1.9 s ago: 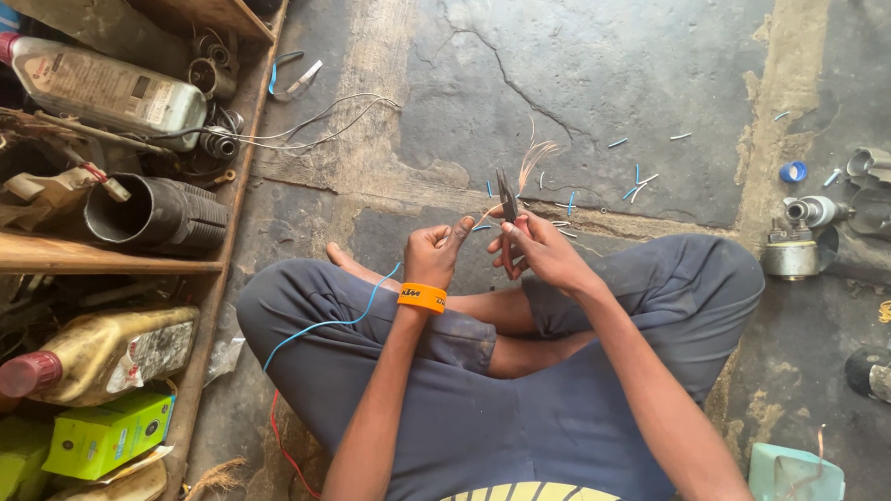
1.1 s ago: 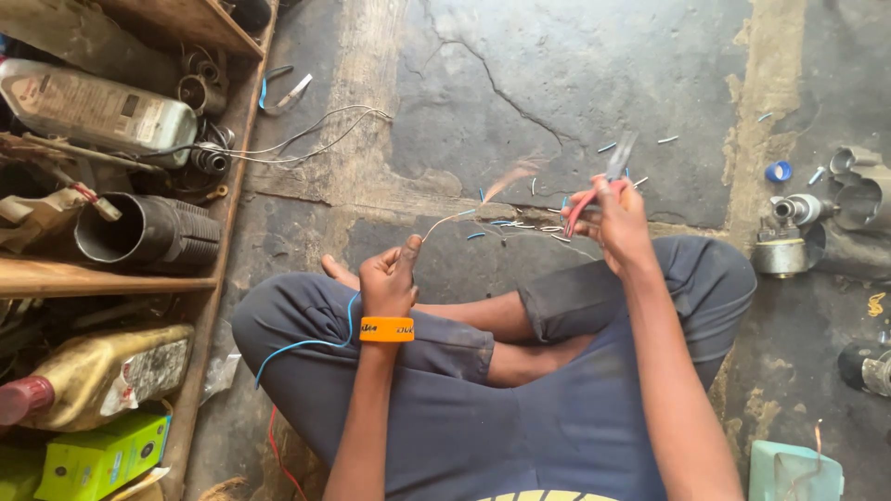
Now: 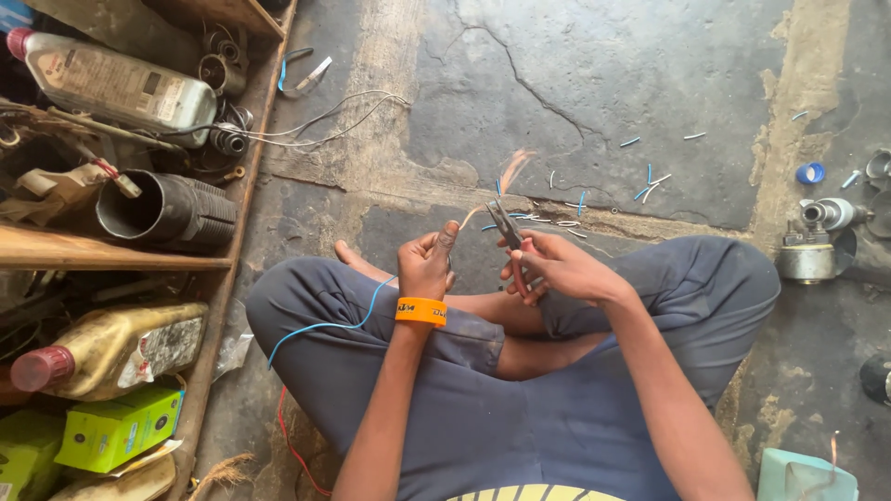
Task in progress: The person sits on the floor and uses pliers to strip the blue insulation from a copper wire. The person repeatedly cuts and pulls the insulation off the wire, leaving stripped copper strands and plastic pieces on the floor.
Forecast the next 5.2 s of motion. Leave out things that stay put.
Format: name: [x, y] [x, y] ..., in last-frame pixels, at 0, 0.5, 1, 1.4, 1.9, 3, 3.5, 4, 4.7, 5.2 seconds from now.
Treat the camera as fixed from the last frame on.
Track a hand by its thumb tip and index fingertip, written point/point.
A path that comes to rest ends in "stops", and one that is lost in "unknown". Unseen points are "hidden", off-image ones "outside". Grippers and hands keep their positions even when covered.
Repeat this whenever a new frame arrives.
red-handled needle-nose pliers: [512, 241] [517, 224] [533, 219] [546, 211] [579, 200] [616, 192] [630, 176] [564, 211] [556, 194] [564, 191]
blue insulated copper wire: [365, 320] [371, 320] [387, 313] [392, 315] [393, 327] [390, 329] [362, 311] [371, 316] [378, 303] [380, 294]
left hand: [449, 225]/[440, 261] [479, 238]/[457, 274] [520, 258]/[496, 282] [535, 269]/[508, 290] [550, 310]/[523, 324] [512, 351]/[492, 373] [459, 222]/[437, 244] [459, 225]/[441, 245] [466, 223]/[448, 242] [468, 221]/[449, 239]
right hand: [516, 252]/[501, 250] [513, 235]/[511, 242] [529, 226]/[525, 216] [543, 222]/[541, 206] [576, 210]/[575, 194] [615, 197]/[609, 192] [621, 189]/[616, 175] [566, 221]/[560, 210] [563, 208]/[566, 193] [567, 205]/[568, 192]

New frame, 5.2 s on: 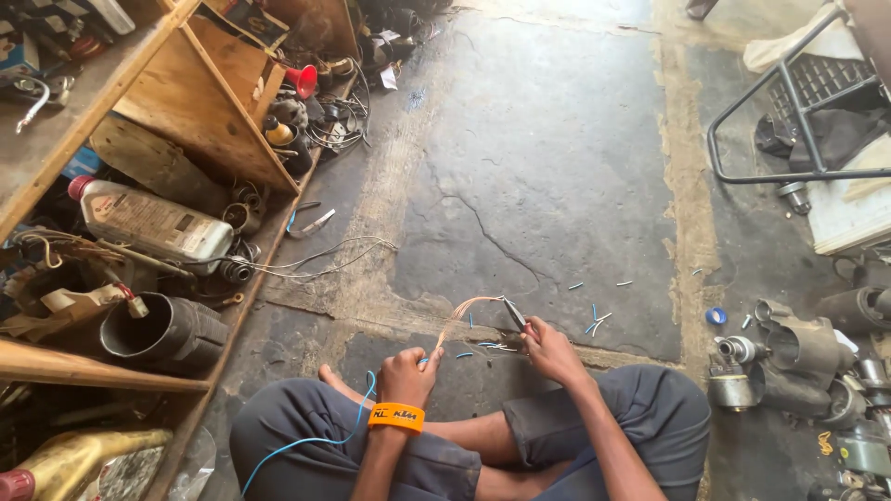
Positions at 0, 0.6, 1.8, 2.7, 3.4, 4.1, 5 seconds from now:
red-handled needle-nose pliers: [521, 323] [524, 321] [544, 309] [504, 332] [485, 332] [503, 298] [526, 375]
blue insulated copper wire: [356, 424] [355, 427] [350, 432] [335, 450] [334, 452] [331, 427] [387, 431]
left hand: [440, 350]/[423, 367] [439, 349]/[422, 370] [443, 353]/[427, 373] [420, 362]/[402, 389] [423, 366]/[405, 395] [450, 388]/[443, 394] [515, 420]/[502, 421]
right hand: [525, 335]/[524, 323] [524, 332]/[526, 324] [542, 318]/[542, 319] [514, 343]/[513, 332] [491, 342]/[493, 334] [504, 309]/[512, 312] [501, 365]/[510, 364]

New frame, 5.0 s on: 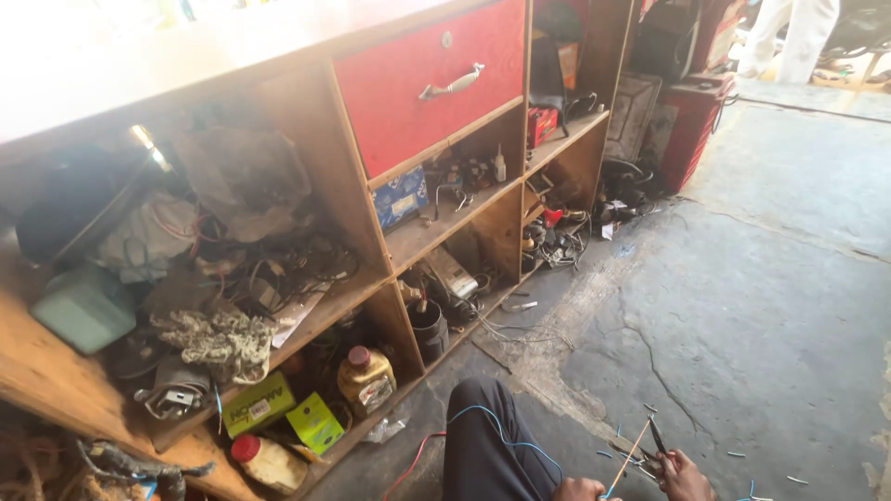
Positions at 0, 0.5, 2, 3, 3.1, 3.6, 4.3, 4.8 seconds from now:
blue insulated copper wire: [511, 444] [537, 459] [447, 328] [527, 359] [567, 387] [622, 371] [611, 363] hidden
left hand: [625, 498]/[610, 498] [636, 493]/[614, 494] [510, 367]/[481, 344] [546, 409]/[544, 402] [562, 394]/[559, 394] [597, 387]/[598, 387] [606, 370]/[598, 377] [607, 370]/[601, 377]
right hand: [644, 427]/[648, 435] [674, 438]/[685, 446] [764, 500]/outside outside outside [546, 217]/[548, 218] [534, 216]/[531, 217] [516, 217]/[519, 229]

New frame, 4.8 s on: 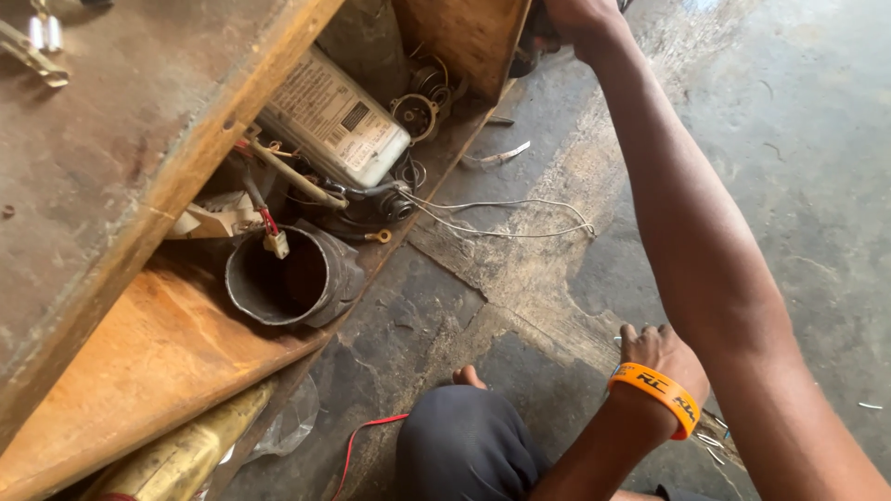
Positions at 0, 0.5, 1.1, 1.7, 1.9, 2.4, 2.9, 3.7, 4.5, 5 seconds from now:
blue insulated copper wire: hidden hidden [747, 335] [682, 308] [673, 304] [641, 378] [678, 487] [655, 439] outside outside
dirty grey rag: hidden hidden [600, 10] [642, 70] [765, 199] outside outside outside outside outside
left hand: [701, 362]/[678, 355] [700, 361]/[679, 350] [683, 353]/[668, 350] [667, 325]/[660, 327] [666, 303]/[657, 303] [725, 480]/[698, 415] [650, 415]/[644, 394] [626, 452]/[651, 419] outside outside
right hand: outside/[537, 1] outside [631, 34]/[602, 24] [667, 42]/[632, 67] outside/[882, 218] [695, 472]/[667, 419] outside outside outside outside

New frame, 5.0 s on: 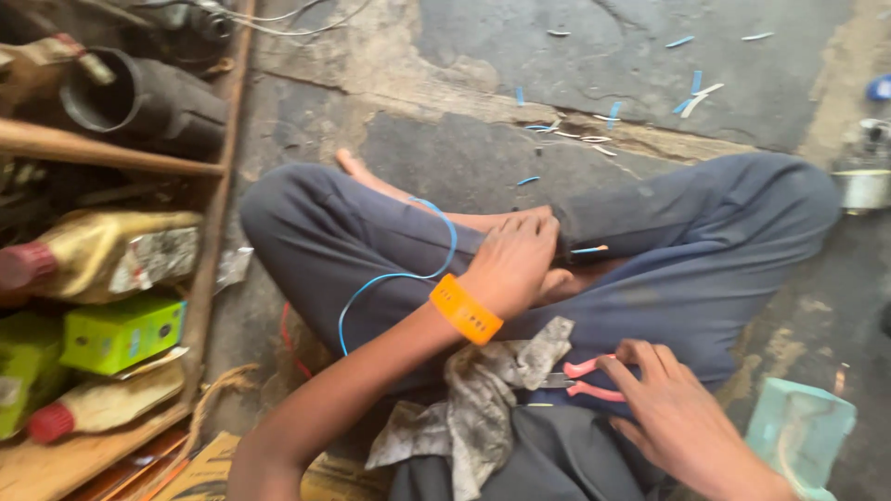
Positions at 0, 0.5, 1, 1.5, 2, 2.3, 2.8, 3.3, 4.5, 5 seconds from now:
red-handled needle-nose pliers: [582, 380] [615, 385] [553, 175] [530, 160] [542, 156] [677, 102] [593, 129] [640, 108] hidden [641, 104]
blue insulated copper wire: [404, 274] [393, 284] [431, 327] [381, 286] [454, 254] [546, 181] [426, 159] [438, 72] [537, 104] [498, 59]
left hand: [562, 275]/[549, 230] [556, 186]/[562, 194] [502, 133]/[513, 140] [516, 153]/[519, 161] [520, 156]/[525, 167] [527, 200]/[534, 217] [578, 99]/[603, 133] [491, 105]/[496, 106] [553, 213]/[549, 217] [495, 97]/[493, 85]
right hand: [617, 424]/[599, 355] [644, 402]/[634, 369] [580, 213]/[564, 164] [542, 195]/[538, 151] [550, 179]/[553, 151] [663, 114]/[651, 109] [591, 140]/[583, 132] [632, 120]/[613, 116] [664, 86]/[647, 97] [629, 112]/[626, 116]

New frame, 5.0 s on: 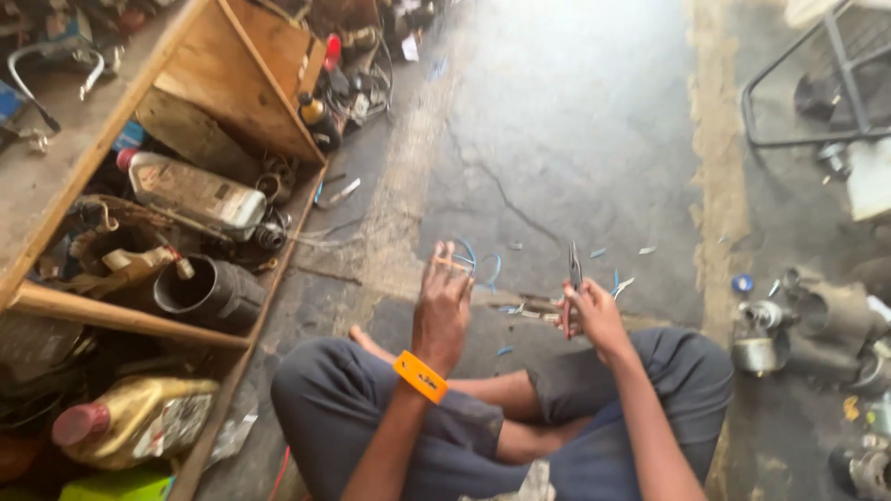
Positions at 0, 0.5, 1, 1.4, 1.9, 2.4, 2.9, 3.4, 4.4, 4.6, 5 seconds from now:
red-handled needle-nose pliers: [575, 283] [551, 286] [520, 305] [518, 302] [514, 308] [500, 321] [542, 296] [536, 314] [652, 261] [600, 275] [500, 314]
blue insulated copper wire: [469, 262] [474, 240] [468, 249] [467, 252] [466, 261] [466, 256] [480, 255] [496, 280] [434, 273] [444, 268] [456, 258]
left hand: [469, 284]/[467, 277] [477, 263]/[481, 284] [486, 281]/[487, 296] [491, 290]/[493, 296] [484, 296]/[484, 283] [468, 267]/[479, 277] [469, 266]/[480, 269] [514, 335]/[511, 350] [382, 250]/[379, 248] [420, 260]/[421, 259] [468, 278]/[473, 278]
right hand: [569, 288]/[568, 290] [555, 296]/[542, 288] [526, 322]/[513, 302] [526, 320]/[515, 300] [525, 325]/[514, 303] [513, 336]/[505, 321] [534, 318]/[539, 310] [523, 337]/[525, 341] [626, 264]/[625, 269] [595, 286]/[582, 268] [503, 334]/[488, 315]

